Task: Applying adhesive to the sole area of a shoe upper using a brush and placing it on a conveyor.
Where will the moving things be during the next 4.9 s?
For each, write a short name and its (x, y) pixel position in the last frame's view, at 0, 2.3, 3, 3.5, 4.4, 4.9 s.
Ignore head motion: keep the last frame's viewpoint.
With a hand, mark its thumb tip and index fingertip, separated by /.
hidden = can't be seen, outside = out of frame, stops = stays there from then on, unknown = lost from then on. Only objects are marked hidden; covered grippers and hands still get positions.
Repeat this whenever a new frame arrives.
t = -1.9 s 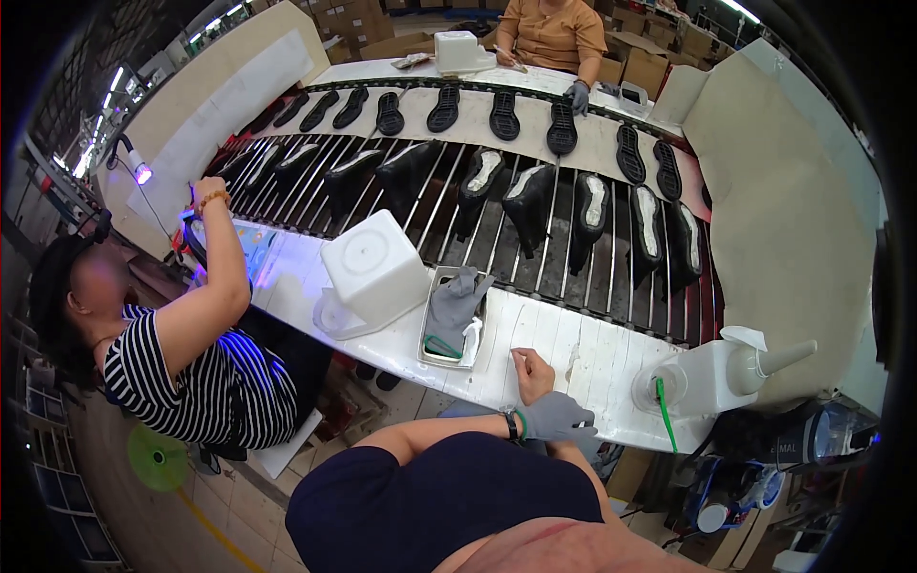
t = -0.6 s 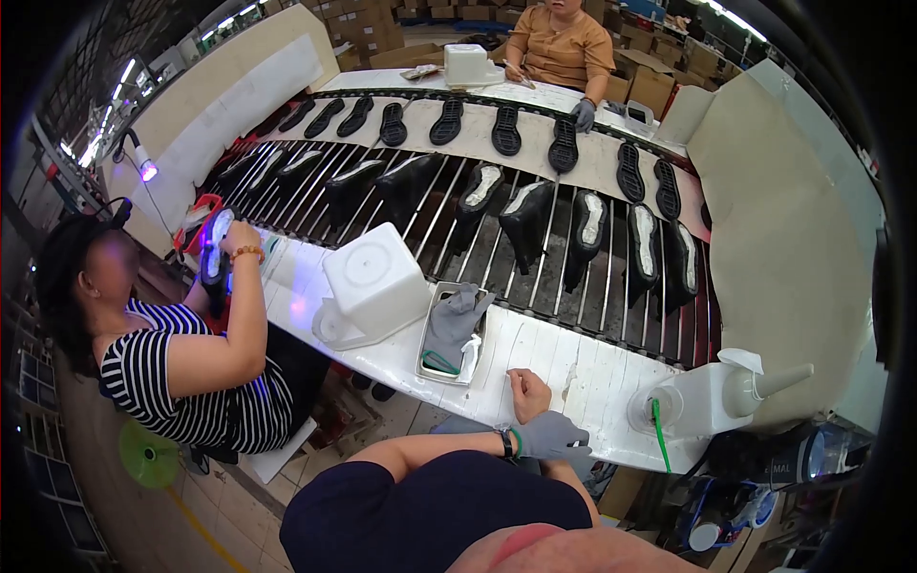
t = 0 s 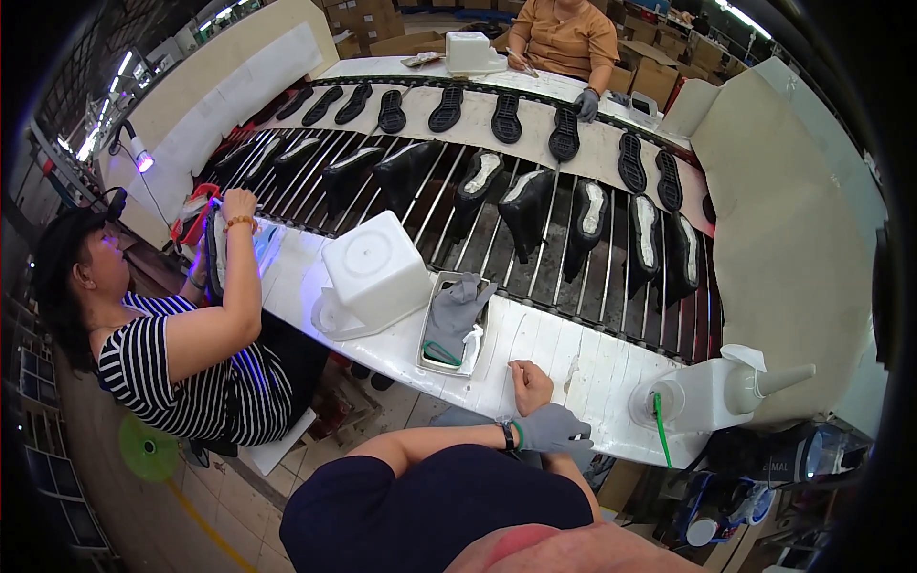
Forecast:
left hand: (587, 447)/(578, 439) (588, 447)/(579, 441) (594, 442)/(584, 437) (425, 501)/(461, 452) outside outside
right hand: (514, 366)/(513, 366) (526, 362)/(522, 364) stops

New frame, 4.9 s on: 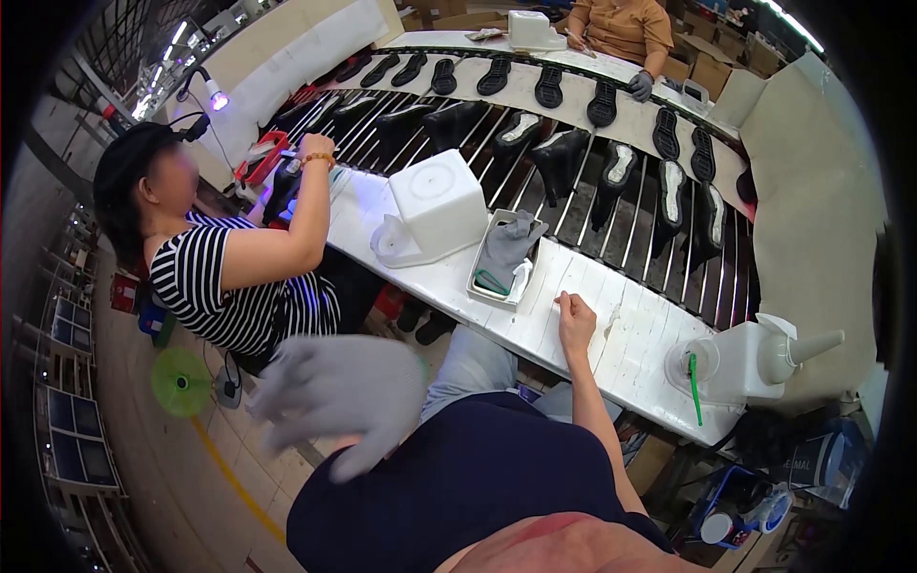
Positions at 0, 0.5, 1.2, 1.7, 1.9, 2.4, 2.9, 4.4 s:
left hand: (346, 484)/(269, 453) (528, 319)/(532, 297) (538, 312)/(542, 291) (591, 314)/(596, 311) (589, 314)/(594, 311) (597, 317)/(595, 318) stops
right hand: (565, 294)/(560, 301) (569, 305)/(564, 313) (572, 311)/(567, 319) (572, 319)/(575, 320) (570, 320)/(574, 319) (578, 322)/(580, 322) stops

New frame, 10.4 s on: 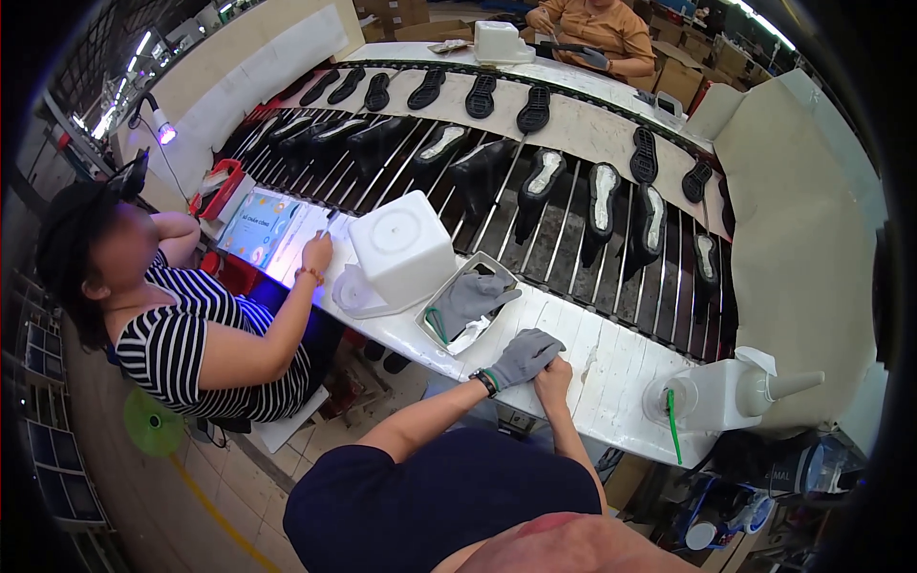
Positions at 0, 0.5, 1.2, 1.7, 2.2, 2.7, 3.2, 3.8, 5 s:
black ankle boot upper with white underside: (539, 185) (539, 185) (539, 185) (539, 185) (536, 176) (541, 176) (618, 296) (531, 353) (555, 389)
green glue brush: (673, 425) (673, 425) (673, 425) (673, 425) (673, 425) (673, 425) (673, 425) (678, 412) (689, 401)
left hand: (552, 354)/(558, 349) (556, 352)/(564, 347) (557, 358)/(563, 353) (541, 380)/(546, 365) (547, 395)/(553, 384) (545, 394)/(552, 385) (528, 337)/(542, 302) (548, 377)/(548, 342) (519, 350)/(569, 355)
right hand: (534, 355)/(537, 357) (537, 358)/(540, 357) (537, 361)/(542, 363) (576, 298)/(568, 300) (511, 189)/(562, 183) (528, 189)/(568, 187) (668, 332)/(673, 277) (670, 424)/(685, 414) (685, 405)/(686, 398)

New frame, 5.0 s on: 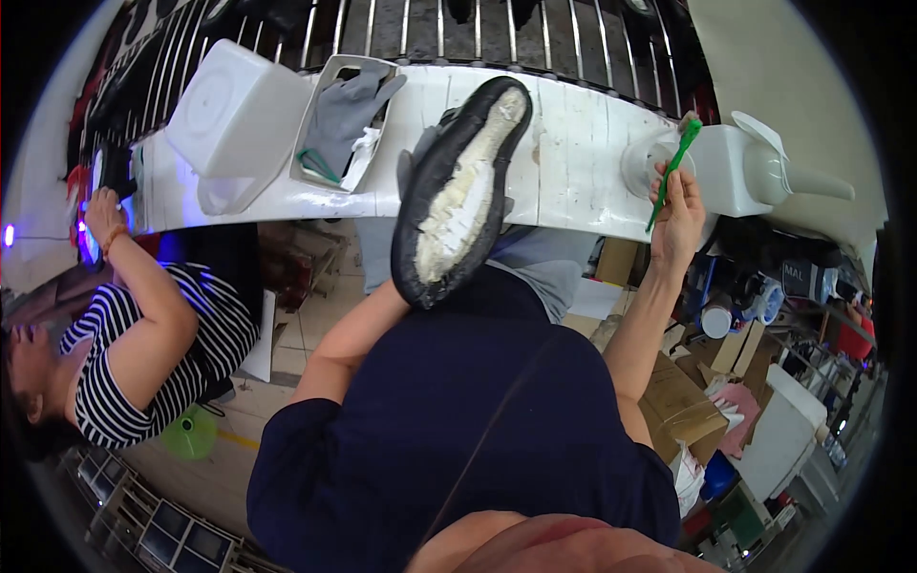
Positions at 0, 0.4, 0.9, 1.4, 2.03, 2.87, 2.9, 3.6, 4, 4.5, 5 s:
black ankle boot upper with white underside: (458, 193) (469, 198) (466, 203) (462, 198) (465, 203) (472, 205) (471, 207) (473, 212) (476, 244) (484, 196) (504, 159)
green glue brush: (673, 169) (504, 235) (523, 199) (551, 110) (542, 124) (524, 200) (514, 218) (531, 191) (527, 269) (568, 156) (543, 80)
left hand: (401, 154)/(474, 134) (431, 196)/(467, 153) (494, 201)/(445, 166) (495, 196)/(448, 170) (503, 201)/(446, 176) (502, 200)/(463, 154) (501, 202)/(463, 151) (510, 202)/(480, 139) (509, 263)/(504, 158) (487, 242)/(524, 159) (475, 212)/(519, 136)
right hand: (670, 174)/(667, 164) (524, 235)/(522, 221) (536, 218)/(536, 204) (566, 133)/(570, 133) (562, 143)/(562, 144) (549, 207)/(547, 198) (543, 221)/(541, 209) (551, 214)/(547, 201) (558, 267)/(554, 247) (599, 179)/(598, 153) (586, 103)/(582, 75)

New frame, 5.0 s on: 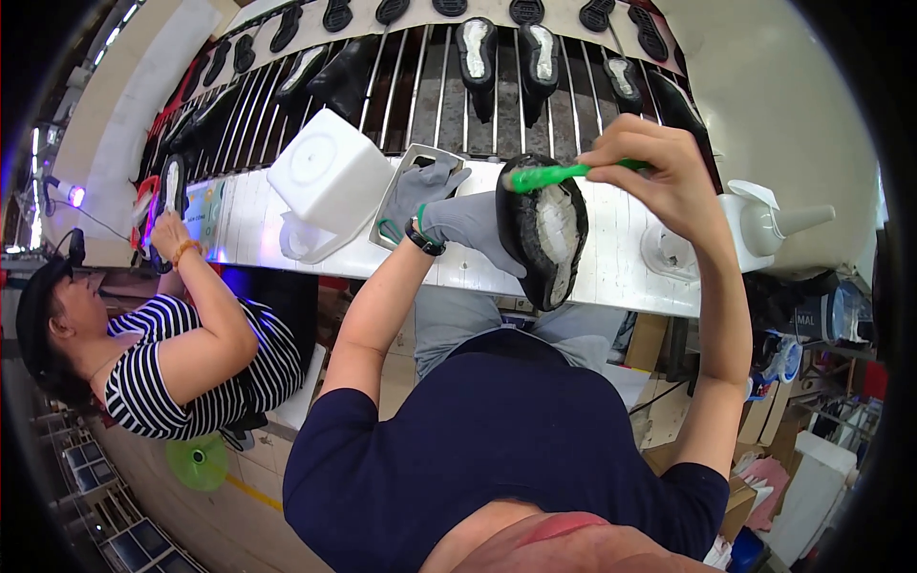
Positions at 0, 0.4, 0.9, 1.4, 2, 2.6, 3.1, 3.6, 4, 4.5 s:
black ankle boot upper with white underside: (545, 229) (495, 198) (511, 245) (522, 243) (539, 229) (535, 225) (526, 227) (515, 219) (523, 231) (502, 221)
green glue brush: (567, 172) (674, 210) (670, 254) (675, 219) (593, 202) (574, 96) (577, 168) (575, 265) (546, 138) (565, 245)
left hand: (522, 277)/(556, 219) (500, 247)/(494, 200) (485, 204)/(520, 209) (494, 192)/(523, 197) (518, 196)/(532, 184) (543, 222)/(531, 181) (526, 203)/(529, 181) (495, 186)/(503, 174) (503, 191)/(514, 184) (466, 177)/(488, 177)
right hand: (597, 187)/(594, 168) (681, 233)/(682, 225) (677, 270)/(682, 272) (677, 235)/(669, 224) (607, 218)/(607, 202) (596, 119)/(600, 112) (600, 178)/(603, 166) (594, 260)/(590, 244) (567, 150)/(570, 142) (579, 236)/(580, 228)

